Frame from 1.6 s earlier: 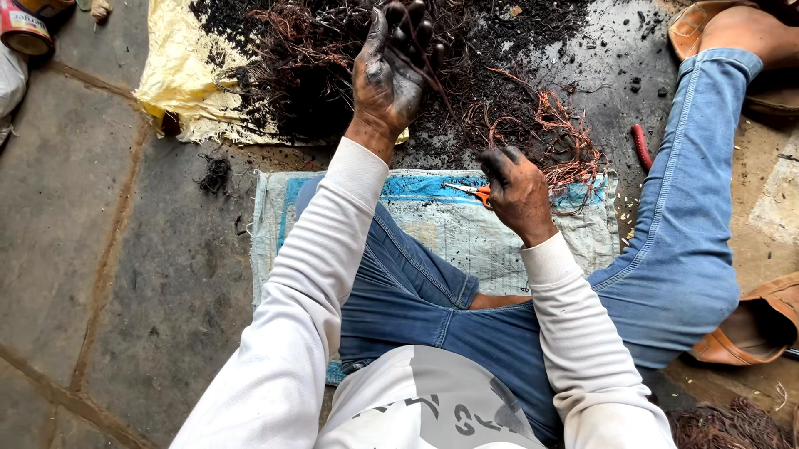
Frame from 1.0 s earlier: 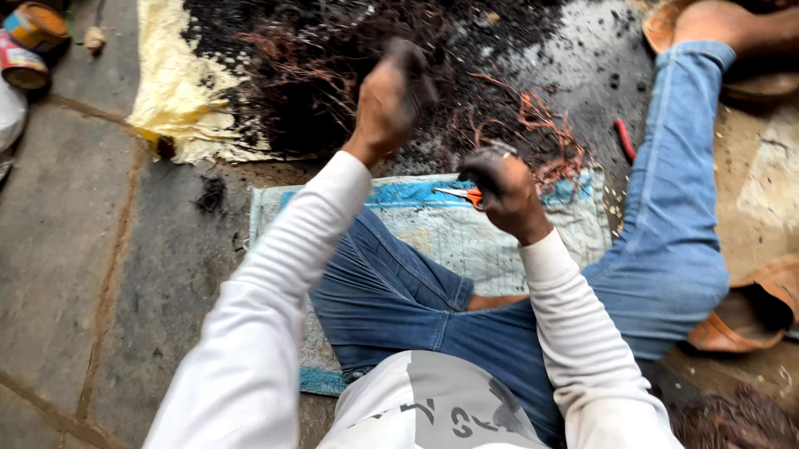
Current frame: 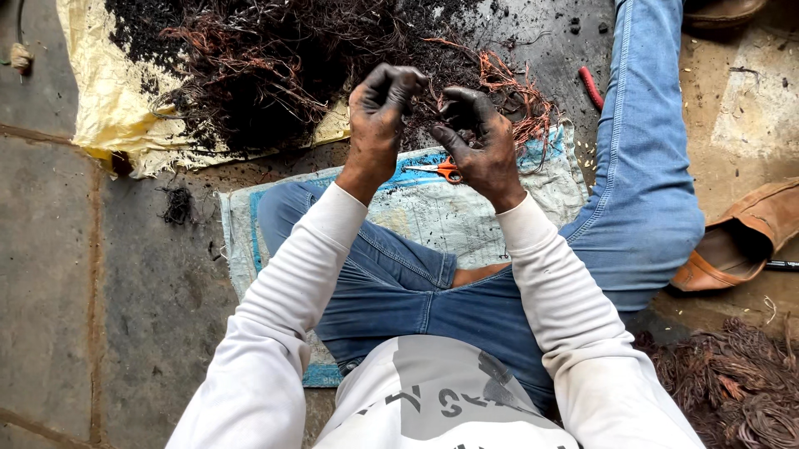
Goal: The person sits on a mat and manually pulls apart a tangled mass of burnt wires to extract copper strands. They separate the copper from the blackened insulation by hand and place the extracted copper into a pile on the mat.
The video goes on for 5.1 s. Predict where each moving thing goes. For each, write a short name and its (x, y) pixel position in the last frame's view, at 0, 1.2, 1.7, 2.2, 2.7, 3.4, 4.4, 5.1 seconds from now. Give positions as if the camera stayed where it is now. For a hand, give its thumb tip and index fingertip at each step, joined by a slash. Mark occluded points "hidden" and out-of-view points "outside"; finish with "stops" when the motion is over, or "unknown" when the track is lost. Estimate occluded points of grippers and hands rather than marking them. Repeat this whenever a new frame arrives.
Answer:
tangled clump of copper wire: (492, 97) (486, 106) (472, 105) (474, 95) (480, 106) (475, 107) (481, 107) (474, 112)
small folded bundle of copper strands: (402, 92) (414, 130) (409, 117) (381, 99) (424, 118) (409, 111) (410, 118) (409, 119)
left hand: (404, 78)/(414, 88) (426, 116)/(432, 116) (398, 102)/(411, 98) (358, 74)/(366, 64) (425, 138)/(432, 99) (433, 131)/(423, 101) (434, 131)/(423, 108) (439, 130)/(421, 111)
right hand: (434, 126)/(444, 95) (469, 118)/(467, 97) (448, 122)/(438, 132) (438, 144)/(442, 134) (444, 139)/(445, 121) (450, 143)/(455, 116) (441, 137)/(456, 126) (451, 132)/(452, 122)

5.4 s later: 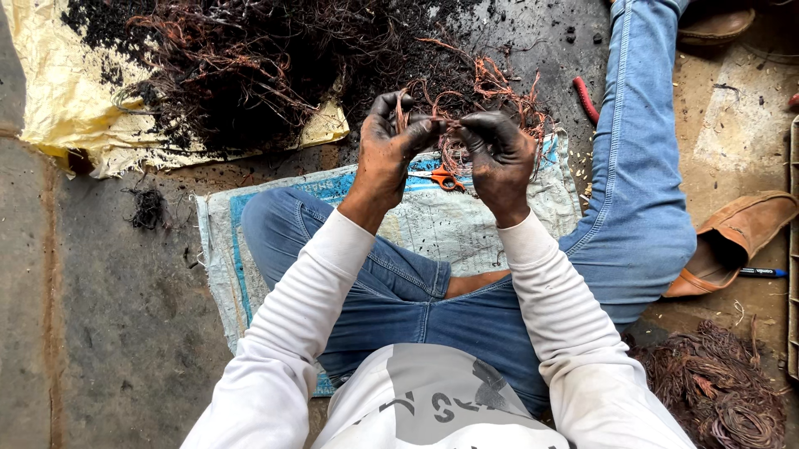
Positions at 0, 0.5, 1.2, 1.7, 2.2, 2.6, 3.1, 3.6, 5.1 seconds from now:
small folded bundle of copper strands: (401, 115) (419, 112) (419, 117) (416, 117) (416, 113) (420, 123) (415, 118) (412, 118) (388, 95)
left hand: (428, 121)/(410, 98) (450, 129)/(436, 102) (448, 135)/(432, 108) (444, 138)/(431, 111) (446, 131)/(429, 106) (451, 135)/(433, 115) (445, 134)/(431, 112) (443, 131)/(425, 114) (391, 115)/(386, 82)
right hand: (458, 129)/(464, 123) (462, 133)/(471, 116) (451, 142)/(466, 110) (460, 132)/(466, 124) (451, 139)/(450, 131) (461, 130)/(470, 126) (453, 139)/(460, 127) (454, 134)/(464, 121) (434, 155)/(425, 138)

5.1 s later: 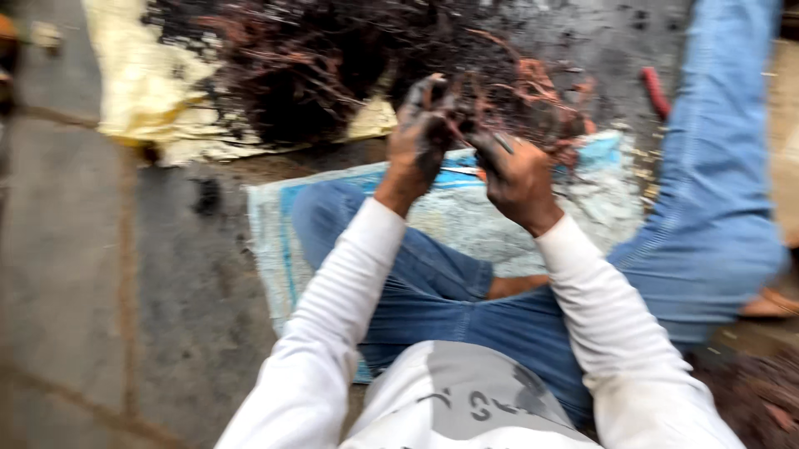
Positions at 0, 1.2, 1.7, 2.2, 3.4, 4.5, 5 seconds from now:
tangled clump of copper wire: (524, 110) (541, 121) (528, 121) (528, 115) (539, 113) (533, 117) (533, 117)
small folded bundle of copper strands: (437, 97) (436, 108) (426, 106) (429, 106) (422, 106) (497, 123) (486, 127)
left hand: (439, 117)/(436, 84) (447, 115)/(432, 91) (441, 110)/(426, 93) (444, 114)/(428, 91) (441, 111)/(422, 88) (495, 151)/(494, 102) (495, 125)/(508, 114)
right hand: (483, 156)/(473, 139) (489, 156)/(494, 145) (485, 152)/(502, 147) (498, 140)/(493, 138) (490, 144)/(498, 144) (500, 138)/(505, 152) (505, 133)/(509, 129)

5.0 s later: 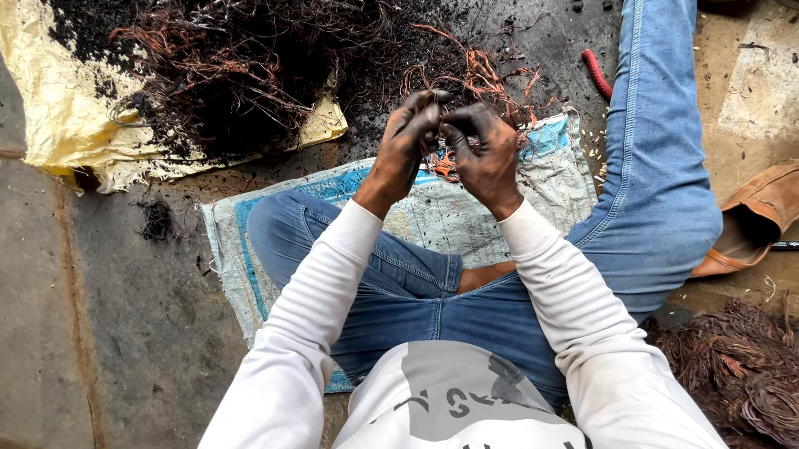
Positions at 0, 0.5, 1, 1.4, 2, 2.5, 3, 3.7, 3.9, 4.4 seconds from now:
small folded bundle of copper strands: (427, 117) (419, 104) (410, 109) (412, 115) (429, 121) (429, 119) (422, 122) hidden hidden hidden
left hand: (436, 114)/(448, 102) (430, 106)/(436, 80) (429, 115)/(424, 106) (440, 127)/(426, 119) (446, 121)/(447, 117) (452, 131)/(446, 125) (441, 124)/(436, 118) (453, 115)/(438, 101) (453, 111)/(438, 98) (438, 93)/(438, 85)
right hand: (446, 123)/(449, 118) (456, 119)/(454, 116) (471, 107)/(467, 83) (451, 132)/(447, 128) (477, 109)/(471, 101) (462, 122)/(457, 125) (462, 132)/(463, 117) (463, 119)/(458, 119) (460, 115)/(455, 120) (456, 104)/(459, 88)

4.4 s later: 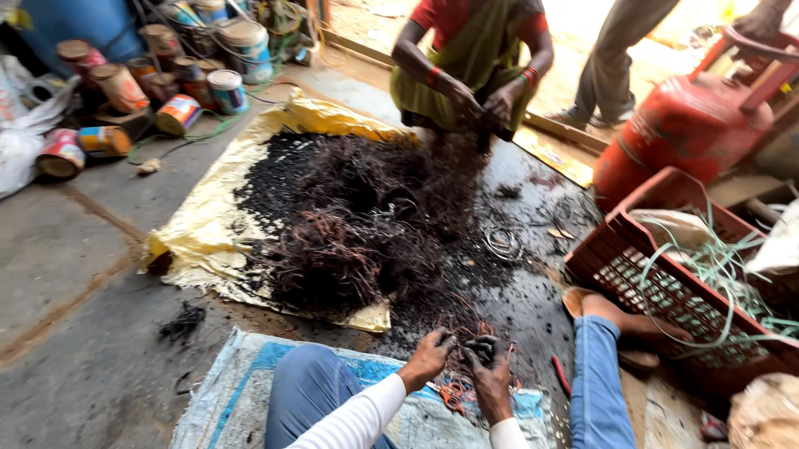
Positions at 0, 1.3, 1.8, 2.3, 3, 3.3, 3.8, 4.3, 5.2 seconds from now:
small folded bundle of copper strands: hidden (443, 334) (434, 335) (434, 338) (444, 362) hidden hidden hidden hidden
left hand: (455, 336)/(453, 333) (444, 332)/(452, 337) (437, 329)/(446, 327) (437, 332)/(443, 333) (450, 384)/(459, 362) (461, 383)/(457, 376) (462, 379)/(457, 374) (463, 378)/(455, 375) (457, 357)/(458, 357)
right hand: (467, 347)/(471, 339) (459, 366)/(470, 356) (459, 374)/(466, 361) (453, 375)/(456, 371) (468, 374)/(467, 370) stops

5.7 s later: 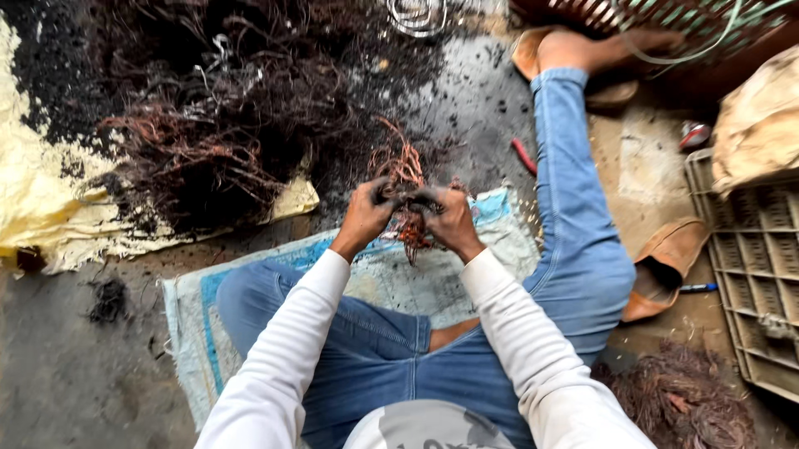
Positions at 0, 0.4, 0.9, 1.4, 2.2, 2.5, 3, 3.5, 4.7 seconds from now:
tangled clump of copper wire: (406, 197) (420, 186) (419, 180) (443, 182) (420, 190) (427, 191) (409, 176) stops
small folded bundle of copper strands: hidden hidden (338, 157) (264, 144) (324, 159) (341, 165) (342, 150) (348, 148) (338, 165)
left hand: (398, 199)/(393, 194) (407, 187)/(405, 181) (357, 148)/(360, 159) (286, 135)/(290, 143) (350, 152)/(350, 146) (345, 158)/(343, 152) (337, 162)/(349, 143) (344, 155)/(363, 144) (354, 169)/(357, 166)
right hand: (416, 208)/(413, 196) (430, 201)/(426, 184) (481, 175)/(477, 167) (467, 197)/(450, 176) (370, 160)/(365, 149) (367, 155)/(361, 146) (342, 188)/(333, 174) (344, 177)/(333, 161) (378, 189)/(379, 176)

